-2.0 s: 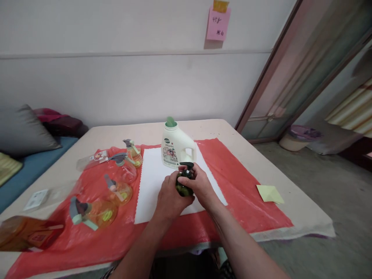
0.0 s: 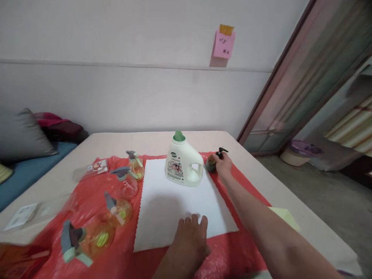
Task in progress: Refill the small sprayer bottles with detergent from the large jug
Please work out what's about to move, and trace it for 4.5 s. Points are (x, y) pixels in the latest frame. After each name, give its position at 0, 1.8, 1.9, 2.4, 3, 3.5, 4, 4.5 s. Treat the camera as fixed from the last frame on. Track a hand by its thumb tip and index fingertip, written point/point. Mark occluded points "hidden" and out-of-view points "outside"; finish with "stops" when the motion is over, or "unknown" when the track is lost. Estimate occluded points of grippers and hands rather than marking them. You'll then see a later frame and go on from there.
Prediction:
clear yellow spray bottle: (122, 212) (192, 205) (195, 202) (204, 213) (206, 216) (180, 203) (165, 191) (159, 186)
gray spray head with peach trigger: (111, 203) (207, 189) (209, 188) (237, 191) (248, 188) (288, 184) (204, 205) (200, 208)
left hand: (204, 247)/(205, 222) (195, 220)/(182, 197) (195, 218)/(179, 192) (211, 231)/(197, 195) (219, 243)/(207, 214) (188, 209)/(177, 193) (168, 189)/(160, 179) (167, 191)/(153, 178)

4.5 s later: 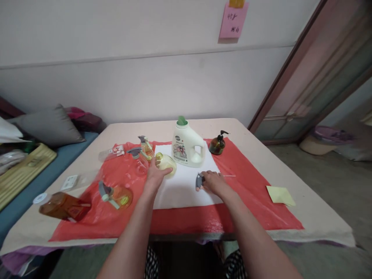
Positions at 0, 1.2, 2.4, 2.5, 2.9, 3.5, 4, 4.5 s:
clear yellow spray bottle: (166, 164) (172, 174) stops
gray spray head with peach trigger: (199, 181) (202, 190) stops
large pale green detergent jug: (187, 145) (187, 144) (235, 165) (234, 165) stops
left hand: (172, 167)/(161, 157) (174, 167)/(164, 156) (193, 160)/(198, 165) (190, 160)/(198, 165) (187, 163)/(196, 166) (185, 165)/(196, 168) stops
right hand: (200, 182)/(203, 177) (186, 146)/(192, 139) (219, 171)/(219, 149) (217, 171)/(217, 148) (215, 172)/(211, 151) (213, 174)/(208, 152) stops

